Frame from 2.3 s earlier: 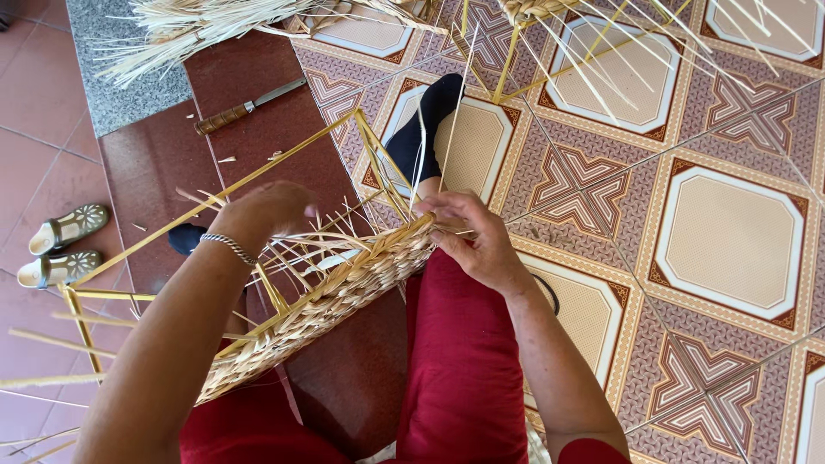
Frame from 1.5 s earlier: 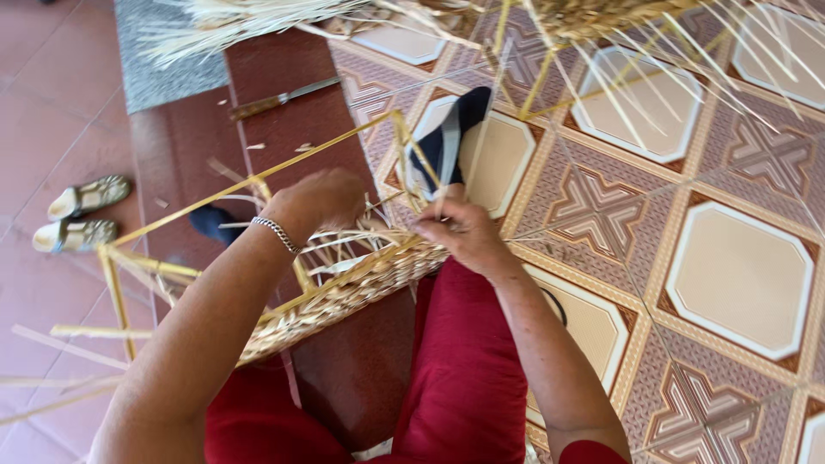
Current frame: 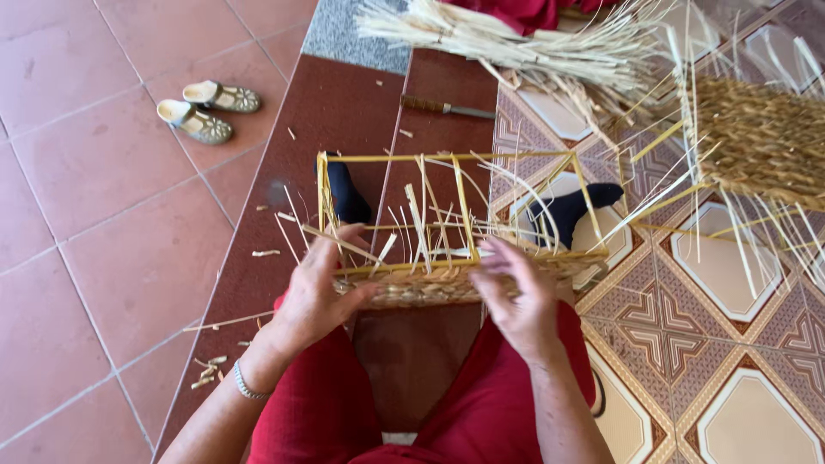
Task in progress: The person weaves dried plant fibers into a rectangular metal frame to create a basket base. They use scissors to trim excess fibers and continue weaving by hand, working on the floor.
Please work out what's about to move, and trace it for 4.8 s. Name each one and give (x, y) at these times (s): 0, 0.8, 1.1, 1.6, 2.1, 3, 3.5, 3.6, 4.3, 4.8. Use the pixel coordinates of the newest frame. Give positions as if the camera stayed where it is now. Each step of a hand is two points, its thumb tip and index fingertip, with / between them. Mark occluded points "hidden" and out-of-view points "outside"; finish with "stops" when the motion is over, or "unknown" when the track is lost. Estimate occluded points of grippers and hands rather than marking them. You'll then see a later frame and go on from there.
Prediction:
yellow metal basket frame with partly woven fibers: (451, 238) (448, 257) (446, 270) (448, 286) (448, 288) (438, 284) (445, 265) (449, 276) (452, 284) (445, 273)
left hand: (377, 287)/(356, 226) (412, 294)/(393, 294) (409, 324)/(412, 314) (404, 379)/(402, 331) (411, 381)/(423, 352) (414, 353)/(415, 336) (405, 348)/(405, 332) (400, 372)/(403, 339) (415, 374)/(413, 351) (405, 343)/(400, 342)
right hand: (478, 272)/(492, 242) (425, 287)/(425, 285) (422, 320)/(428, 319) (436, 355)/(439, 354) (472, 360)/(457, 380) (468, 288)/(450, 276) (429, 366)/(437, 329) (422, 354)/(419, 333) (443, 391)/(435, 417) (425, 311)/(417, 305)

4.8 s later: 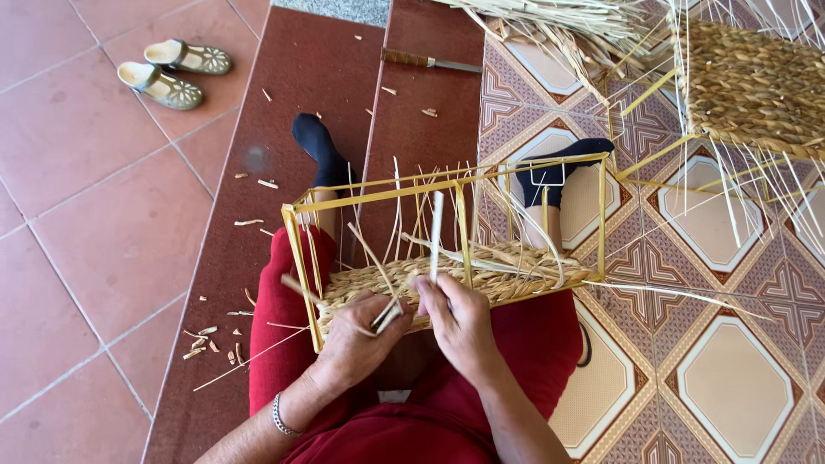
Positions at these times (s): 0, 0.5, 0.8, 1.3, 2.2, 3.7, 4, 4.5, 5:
yellow metal basket frame with partly woven fibers: (445, 247) (444, 241) (447, 236) (453, 250) (447, 235) (455, 239) (457, 244) (463, 253) (460, 244)
left hand: (406, 319)/(401, 318) (405, 313)/(403, 300) (405, 319)/(408, 304) (396, 351)/(402, 329) (398, 308)/(372, 291) (362, 347)/(358, 319) (373, 344)/(367, 319) (374, 361)/(384, 339) (371, 352)/(377, 314)
right hand: (426, 287)/(417, 280) (445, 308)/(472, 276) (418, 358)/(425, 328) (418, 353)/(411, 365) (405, 255)/(397, 241) (390, 329)/(381, 323) (406, 351)/(395, 346) (381, 380)/(387, 387) (387, 377)/(384, 381)

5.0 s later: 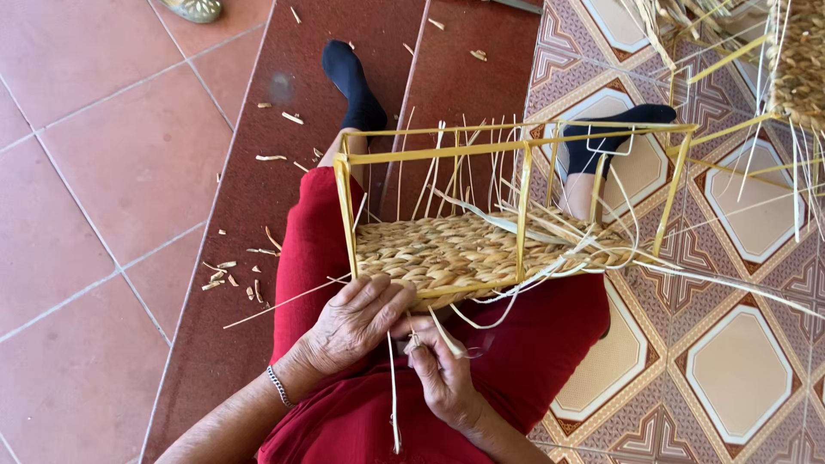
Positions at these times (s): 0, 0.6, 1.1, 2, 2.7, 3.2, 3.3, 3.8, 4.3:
yellow metal basket frame with partly woven fibers: (503, 219) (502, 226) (502, 225) (502, 200) (500, 205) (499, 210) (495, 207) (488, 176) (485, 168)
left hand: (398, 320)/(408, 283) (395, 324)/(411, 296) (397, 321)/(411, 297) (406, 291)/(405, 285) (397, 295)/(401, 265) (401, 311)/(401, 276) (396, 308)/(408, 270) (387, 248)/(347, 186) (383, 246)/(382, 191)
right hand: (414, 347)/(410, 351) (402, 349)/(405, 358) (413, 370)/(417, 379) (395, 215)/(394, 222) (404, 290)/(390, 283) (395, 346)/(387, 350) (402, 322)/(390, 319) (381, 258)/(402, 213) (478, 264)/(531, 212)

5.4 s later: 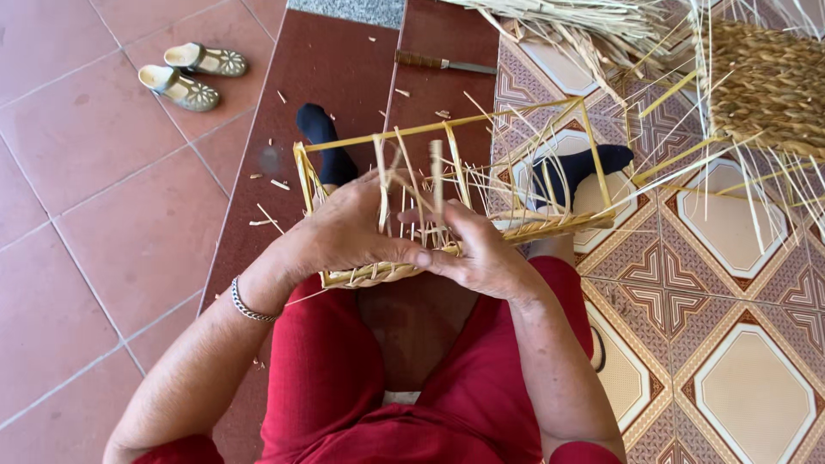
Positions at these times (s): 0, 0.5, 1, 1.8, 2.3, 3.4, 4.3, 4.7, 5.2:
yellow metal basket frame with partly woven fibers: (449, 200) (447, 191) (446, 192) (443, 193) (442, 194) (434, 184) (448, 175) (454, 176) (471, 170)
left hand: (423, 262)/(418, 183) (433, 216)/(423, 207) (374, 279)/(360, 275) (362, 256)/(370, 236) (389, 250)/(389, 247) (345, 264)/(340, 233) (383, 260)/(384, 237) (437, 218)/(434, 212) (450, 214)/(450, 188)
right hand: (417, 264)/(414, 200) (410, 245)/(420, 201) (400, 266)/(403, 254) (413, 262)/(419, 265) (448, 244)/(460, 226) (439, 248)/(449, 217) (462, 240)/(474, 231) (454, 226)/(463, 229) (535, 263)/(540, 262)

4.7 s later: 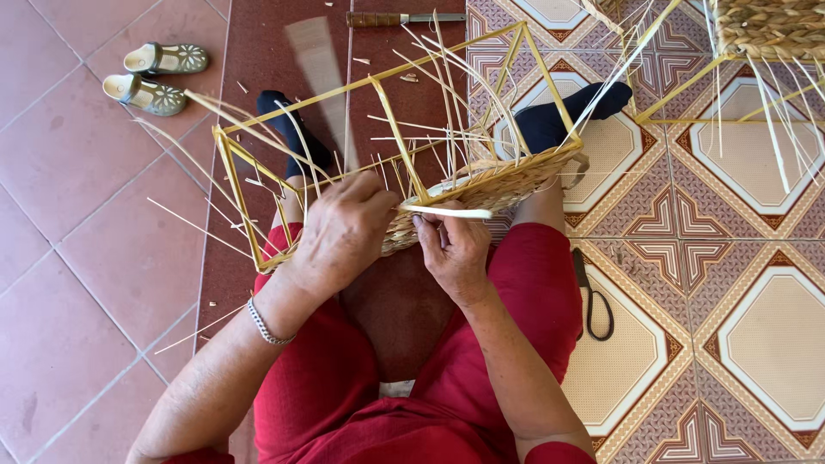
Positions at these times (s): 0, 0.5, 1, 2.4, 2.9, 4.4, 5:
yellow metal basket frame with partly woven fibers: (406, 161) (416, 154) (422, 155) (428, 145) (427, 146) (426, 159) (484, 182)
black scissors: (588, 295) (588, 295) (584, 291) (496, 250) (485, 242) (522, 277) (617, 331)
left hand: (393, 211)/(387, 206) (402, 207)/(395, 178) (412, 201)/(410, 198) (421, 200)/(420, 193) (424, 205)/(428, 187) (423, 207)/(419, 198) (552, 221)/(574, 210)
right hand: (418, 215)/(427, 217) (522, 239)/(528, 237) (563, 295)/(581, 278) (471, 269)/(484, 231) (458, 259)/(469, 226) (465, 284)/(484, 240) (572, 334)/(604, 319)

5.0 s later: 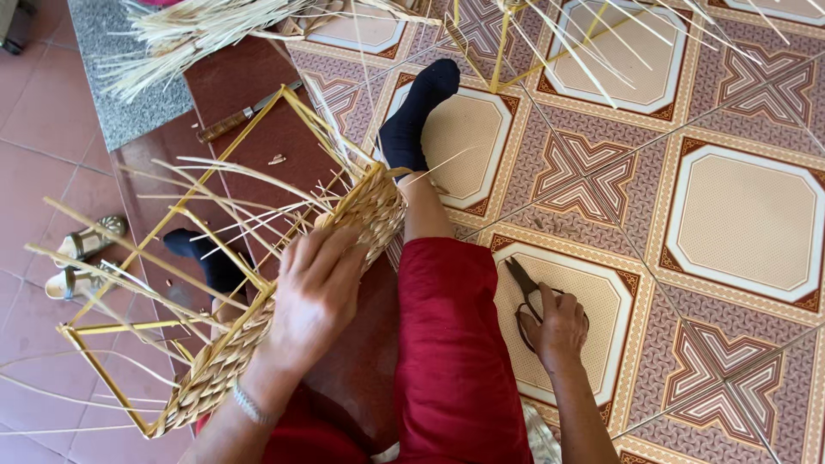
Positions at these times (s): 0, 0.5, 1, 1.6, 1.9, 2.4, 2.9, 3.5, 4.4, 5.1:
yellow metal basket frame with partly woven fibers: (251, 271) (273, 269) (267, 267) (268, 270) (259, 268) (258, 272) (252, 270) (254, 271) (253, 267) (248, 264)
left hand: (355, 262)/(361, 245) (375, 183)/(369, 179) (371, 194)/(365, 194) (371, 195)/(371, 182) (361, 188)/(364, 174) (337, 162)/(347, 161) (228, 156)/(239, 161) (346, 177)/(341, 161) (368, 193)/(368, 184) (383, 186)/(363, 145)
right hand: (524, 318)/(543, 289) (415, 192)/(398, 189) (407, 175)/(406, 173) (424, 162)/(420, 159) (401, 138)/(394, 131) (359, 170)/(349, 166) (375, 181)/(365, 169) (372, 198)/(373, 165) (376, 201)/(394, 177) (394, 195)/(400, 196)

